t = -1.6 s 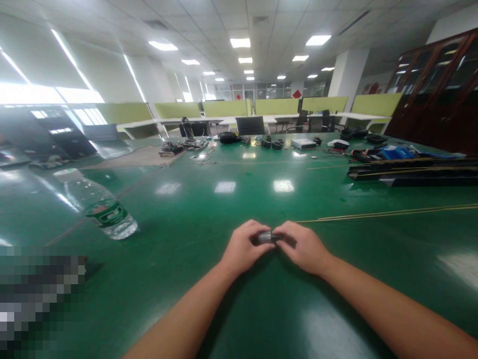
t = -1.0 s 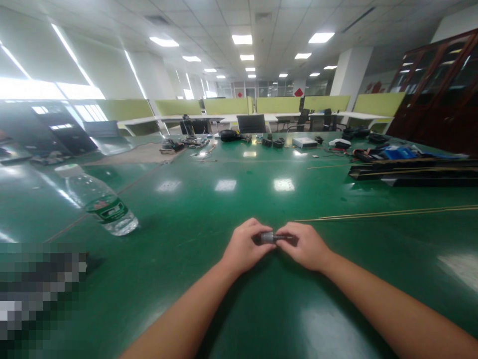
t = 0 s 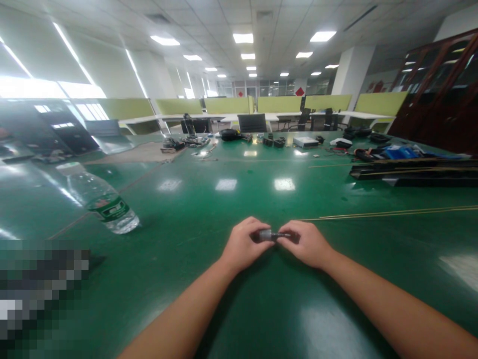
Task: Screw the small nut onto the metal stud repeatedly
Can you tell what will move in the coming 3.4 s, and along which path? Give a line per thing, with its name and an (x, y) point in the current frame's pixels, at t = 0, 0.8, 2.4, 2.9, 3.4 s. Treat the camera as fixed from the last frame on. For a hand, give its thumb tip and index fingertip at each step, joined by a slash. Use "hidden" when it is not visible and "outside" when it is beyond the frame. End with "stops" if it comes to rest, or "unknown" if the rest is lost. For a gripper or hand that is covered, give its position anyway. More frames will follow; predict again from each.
small metal cylindrical fitting with stud: (266, 235) (263, 233) (236, 217) (181, 260) (65, 352)
left hand: (272, 242)/(272, 231) (270, 240)/(269, 229) (241, 219)/(238, 217) unknown
right hand: (281, 240)/(279, 238) (283, 237)/(282, 236) (288, 226)/(297, 241) (283, 229)/(292, 241) (284, 248)/(288, 249)

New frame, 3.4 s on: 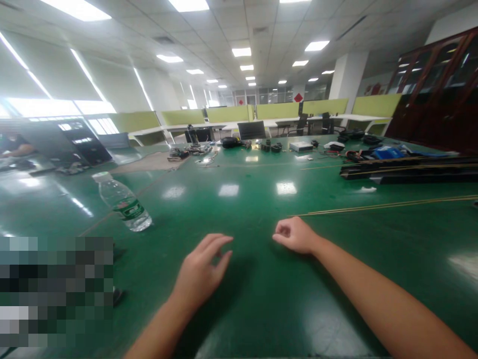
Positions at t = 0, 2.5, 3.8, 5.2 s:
small metal cylindrical fitting with stud: (116, 296) (149, 249) (257, 220) (264, 227)
left hand: (228, 255)/(232, 241) (159, 255)/(152, 250) (269, 229)/(266, 219) (271, 237)/(270, 225)
right hand: (275, 238)/(279, 239) (286, 224)/(294, 234) (277, 242)/(266, 222) (278, 236)/(274, 226)

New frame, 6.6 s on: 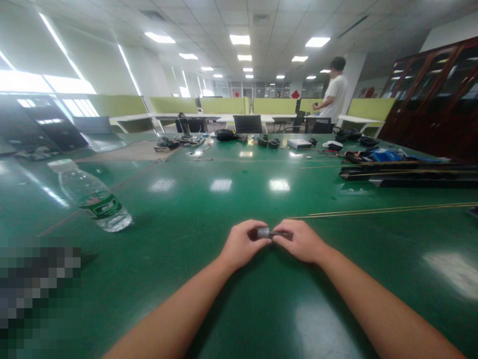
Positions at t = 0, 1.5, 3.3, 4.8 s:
small metal cylindrical fitting with stud: (264, 233) (260, 227) (88, 309) hidden
left hand: (270, 241)/(268, 229) (266, 234)/(264, 222) (231, 253)/(235, 237) unknown
right hand: (275, 238)/(273, 237) (281, 232)/(280, 232) (277, 228)/(276, 234) unknown

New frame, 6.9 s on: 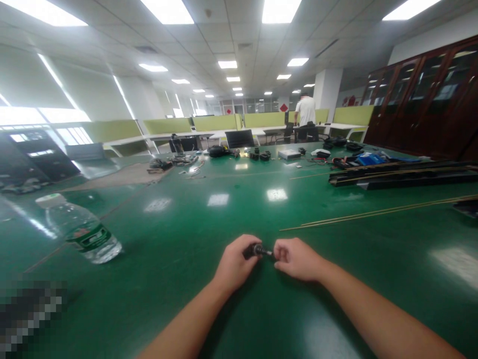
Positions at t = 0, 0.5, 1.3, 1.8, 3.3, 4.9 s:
small metal cylindrical fitting with stud: (258, 250) (257, 249) (261, 251) (262, 251) (262, 251) (208, 244)
left hand: (256, 256)/(262, 246) (264, 258)/(265, 244) (264, 257)/(267, 242) (265, 259)/(266, 244) (266, 258)/(267, 247) (218, 246)/(214, 236)
right hand: (279, 267)/(278, 262) (279, 267)/(278, 263) (279, 260)/(273, 252) (276, 262)/(270, 249) (276, 255)/(272, 253) (278, 235)/(285, 251)

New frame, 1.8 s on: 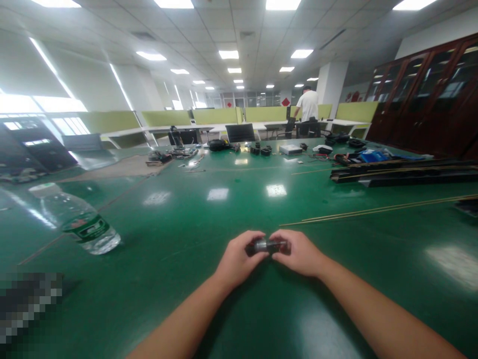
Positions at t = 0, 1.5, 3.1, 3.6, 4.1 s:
small metal cylindrical fitting with stud: (262, 245) (261, 245) (206, 237) (153, 274) (48, 347)
left hand: (264, 253)/(265, 238) (265, 252)/(266, 242) (217, 240)/(213, 230) unknown
right hand: (275, 256)/(269, 244) (275, 249)/(271, 247) (278, 230)/(285, 246) (274, 236)/(281, 251) (272, 240)/(280, 253)

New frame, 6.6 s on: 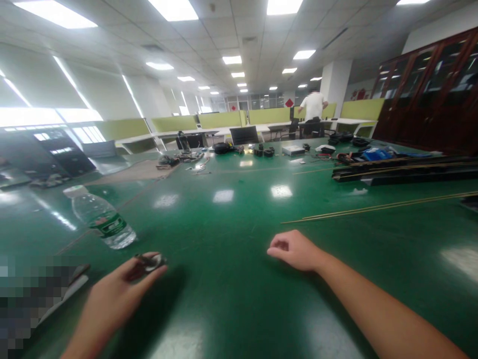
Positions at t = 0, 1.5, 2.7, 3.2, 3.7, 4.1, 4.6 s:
small metal cylindrical fitting with stud: (152, 262) (257, 238) (260, 243) stops
left hand: (165, 265)/(158, 259) (268, 245)/(262, 239) (266, 250)/(265, 239) (266, 251)/(263, 242) stops
right hand: (268, 252)/(270, 254) (271, 260)/(261, 238) (275, 251)/(268, 228) (275, 251)/(270, 239) (273, 251)/(267, 244) (272, 250)/(268, 248) (273, 251)/(271, 249)

